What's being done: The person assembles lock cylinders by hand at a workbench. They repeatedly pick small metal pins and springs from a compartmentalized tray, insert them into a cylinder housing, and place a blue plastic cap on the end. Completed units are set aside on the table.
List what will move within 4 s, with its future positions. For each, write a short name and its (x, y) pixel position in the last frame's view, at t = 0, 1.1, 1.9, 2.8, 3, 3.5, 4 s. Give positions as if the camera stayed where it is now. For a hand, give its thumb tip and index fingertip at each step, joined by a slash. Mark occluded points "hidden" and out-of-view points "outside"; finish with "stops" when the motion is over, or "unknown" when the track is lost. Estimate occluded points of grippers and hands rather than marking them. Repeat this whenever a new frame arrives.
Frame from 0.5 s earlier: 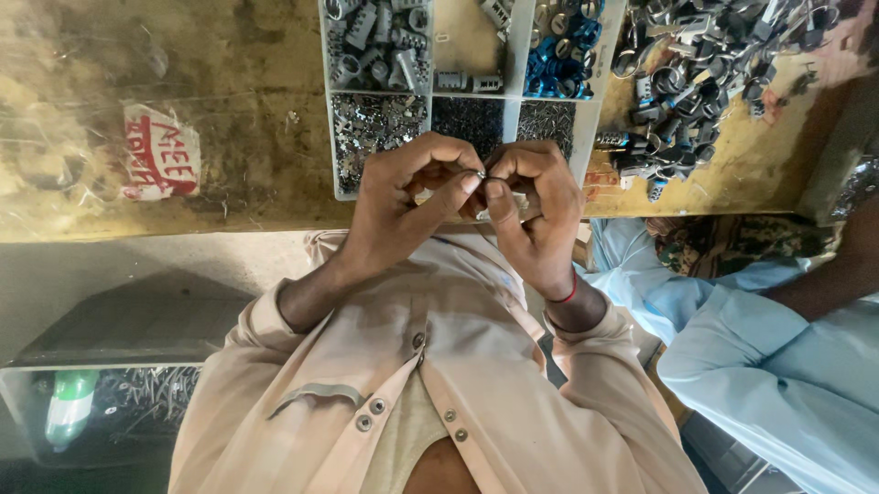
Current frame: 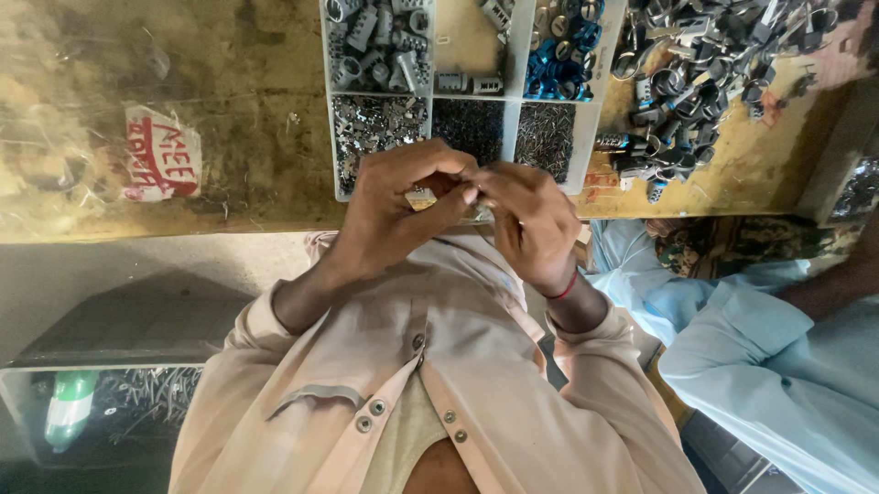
gray lock cylinder housing: (482, 203) (484, 169) (471, 189) (458, 166) (471, 164) (477, 189) (479, 191)
blue cylinder cap: hidden hidden hidden hidden hidden (598, 34) (636, 71)
left hand: (469, 189)/(472, 177) (454, 190)/(449, 184) (461, 193)/(446, 189) (451, 177)/(458, 154) (465, 173)/(473, 152) (466, 196)/(474, 182) (467, 198)/(474, 185)
right hand: (486, 185)/(490, 175) (478, 193)/(486, 151) (494, 191)/(475, 172) (545, 84)/(546, 73) (565, 14)/(573, 12) (609, 36)/(622, 53) (605, 42)/(595, 25)

